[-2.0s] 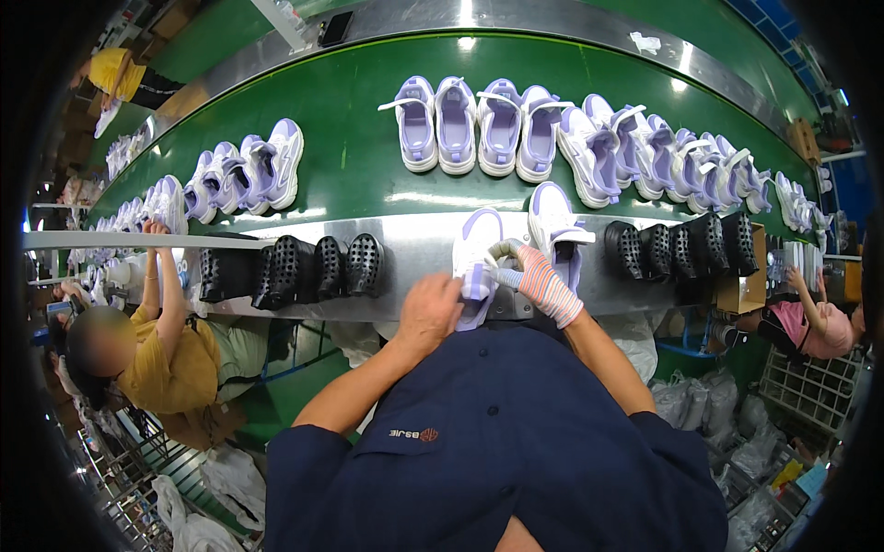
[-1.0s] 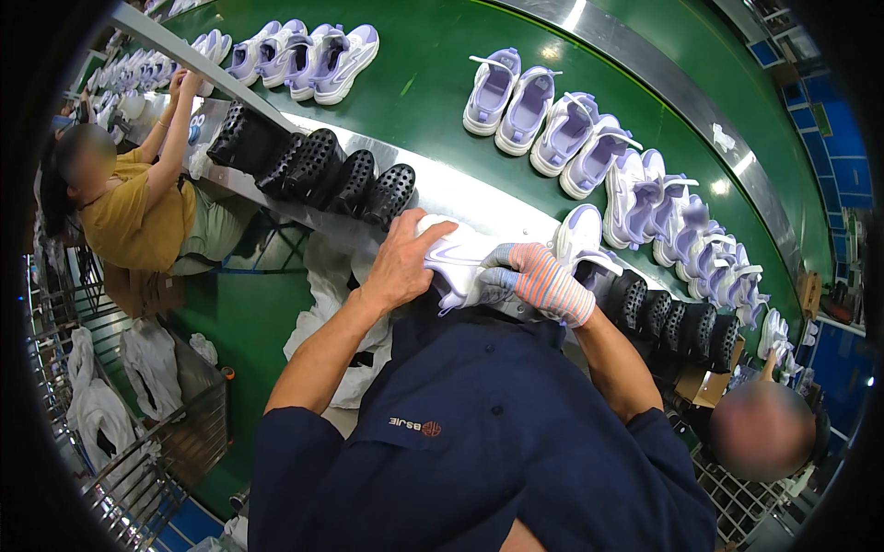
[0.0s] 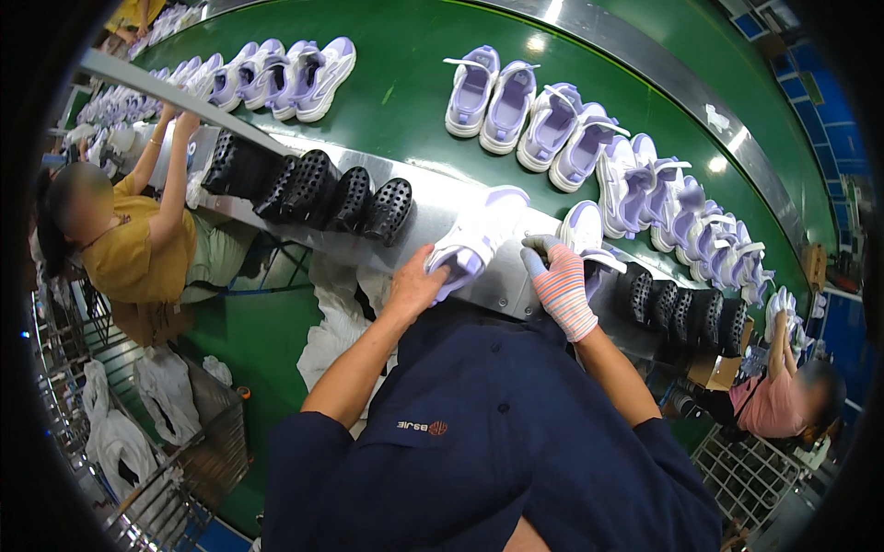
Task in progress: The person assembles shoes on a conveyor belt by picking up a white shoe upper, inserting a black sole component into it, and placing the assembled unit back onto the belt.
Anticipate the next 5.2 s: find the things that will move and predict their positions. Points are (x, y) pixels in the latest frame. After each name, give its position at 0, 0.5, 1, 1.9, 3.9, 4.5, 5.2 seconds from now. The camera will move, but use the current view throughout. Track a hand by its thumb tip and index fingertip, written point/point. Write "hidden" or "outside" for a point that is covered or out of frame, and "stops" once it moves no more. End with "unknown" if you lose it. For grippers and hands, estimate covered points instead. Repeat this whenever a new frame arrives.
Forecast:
white and lavender sneaker: (477, 241) (461, 216) (473, 221) stops
white and lavender sneaker: (583, 243) (583, 243) (581, 259) (586, 263) (578, 259) stops
left hand: (445, 272)/(432, 249) (450, 241)/(447, 225) (536, 258)/(520, 258) (549, 277)/(549, 261) (555, 268)/(565, 263) (549, 278)/(558, 268) (559, 295)/(543, 299)
right hand: (523, 253)/(523, 241) (597, 292)/(616, 286) (563, 266)/(567, 248) (542, 266)/(558, 245) (548, 288)/(554, 286) (547, 289)/(555, 289) (541, 299)/(547, 296)

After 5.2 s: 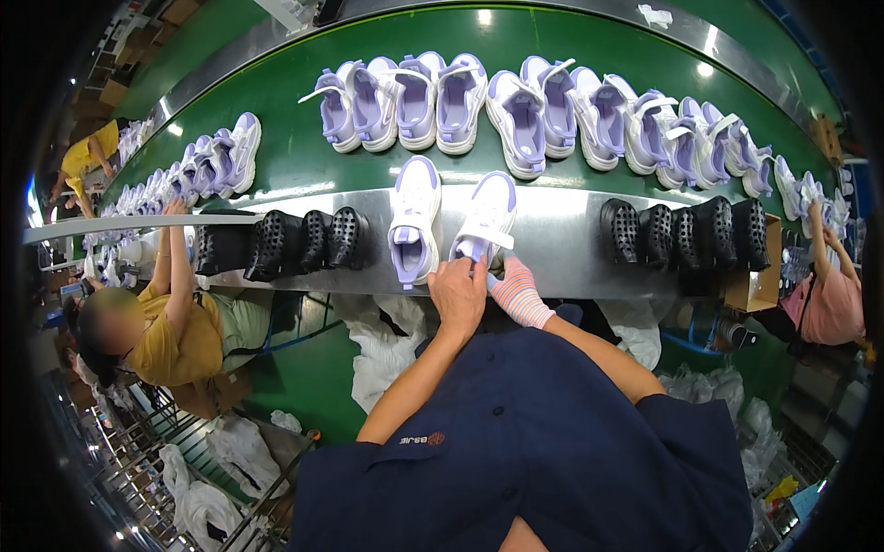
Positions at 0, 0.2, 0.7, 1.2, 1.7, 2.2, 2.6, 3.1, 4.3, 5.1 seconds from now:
white and lavender sneaker: (414, 218) (414, 218) (414, 218) (414, 218) (414, 218) (414, 218) (450, 216) (455, 221) (267, 126) (263, 144)
white and lavender sneaker: (485, 225) (487, 227) (489, 230) (489, 231) (495, 229) (514, 228) (514, 229) (501, 226) (294, 120) (289, 133)
pair of white and lavender sneakers: (533, 116) (533, 116) (533, 116) (533, 116) (533, 116) (533, 116) (533, 116) (533, 116) outside outside
white and lavender sneaker: (337, 110) (337, 110) (337, 110) (337, 110) (337, 110) (337, 110) (337, 110) (337, 110) (337, 110) (359, 127)
white and lavender sneaker: (373, 105) (373, 105) (373, 105) (373, 105) (373, 105) (373, 105) (373, 105) (373, 105) (373, 105) (405, 116)
pair of white and lavender sneakers: (438, 102) (438, 102) (438, 102) (438, 102) (438, 102) (438, 102) (438, 102) (438, 102) (438, 102) (485, 91)
left hand: (488, 265)/(474, 274) (491, 266)/(475, 272) (485, 261)/(478, 269) (476, 260)/(476, 264) (488, 262)/(484, 266) (506, 262)/(503, 256) (456, 282)/(459, 268) (501, 287)/(493, 273) (288, 182)/(286, 160) (411, 162)/(405, 156)
right hand: (482, 273)/(495, 267) (490, 273)/(495, 265) (482, 228)/(491, 238) (498, 252)/(499, 256) (502, 258)/(503, 262) (526, 265)/(540, 263) (533, 270)/(541, 267) (557, 189)/(571, 182) outside (503, 121)/(505, 124)

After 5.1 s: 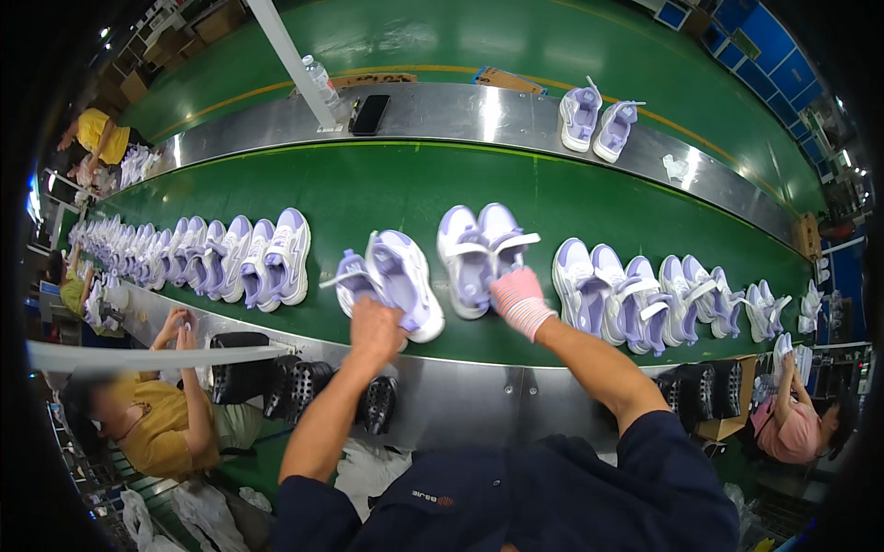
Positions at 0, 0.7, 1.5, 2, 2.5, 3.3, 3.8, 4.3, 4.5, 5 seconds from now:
white and lavender sneaker: (359, 287) (456, 398) (478, 414) (478, 414) (478, 414) (531, 410) (534, 401) (534, 401) (534, 401) (547, 395)
white and lavender sneaker: (405, 283) (507, 385) (516, 379) (524, 375) (548, 369) (567, 374) (575, 376) (582, 387) stops
black perforated shoe insert: hidden (703, 404) (712, 396) (562, 436) (561, 396) hidden hidden hidden hidden hidden
black perforated shoe insert: hidden hidden hidden hidden hidden (292, 404) (293, 391) (413, 421) (485, 462) (557, 457)
left hand: (406, 331)/(400, 323) (510, 403)/(512, 373) (516, 382)/(504, 377) (536, 385)/(525, 378) (556, 409)/(543, 367) (522, 443)/(514, 429) (296, 404)/(274, 398) (401, 463)/(375, 452) (473, 455)/(461, 435) (546, 423)/(530, 406)
right hand: (498, 293)/(499, 294) (645, 434)/(651, 432) (700, 411)/(715, 415) (562, 443)/(576, 442) (564, 406)/(579, 394) (574, 410)/(588, 399) (547, 427)/(550, 415) (463, 452)/(470, 425) (490, 470)/(475, 457) (557, 476)/(580, 473)

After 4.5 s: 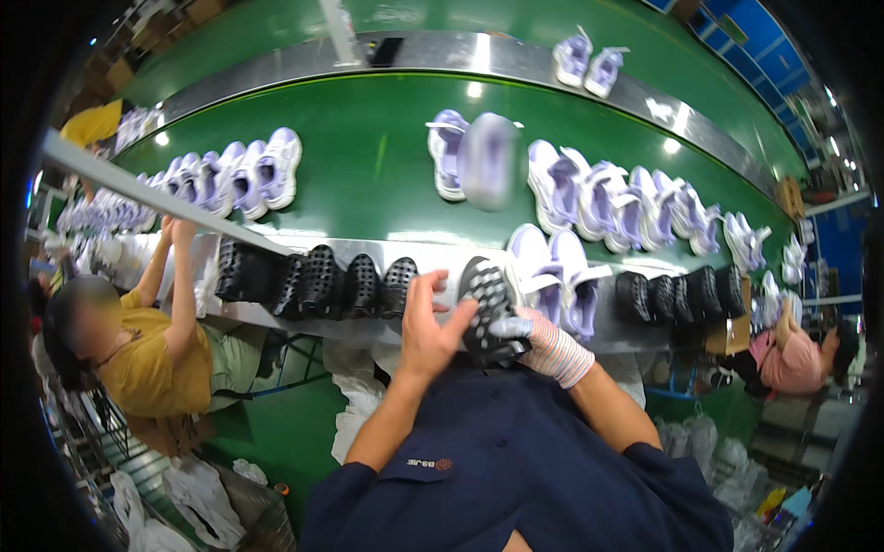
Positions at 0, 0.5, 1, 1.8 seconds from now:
black perforated shoe insert: (489, 309) (561, 331) (538, 304) hidden
left hand: (475, 307)/(461, 285) (544, 297)/(526, 280) (545, 274)/(533, 276) (531, 312)/(516, 275)
right hand: (495, 320)/(477, 317) (565, 354)/(587, 356) (538, 319)/(540, 316) (546, 296)/(551, 292)

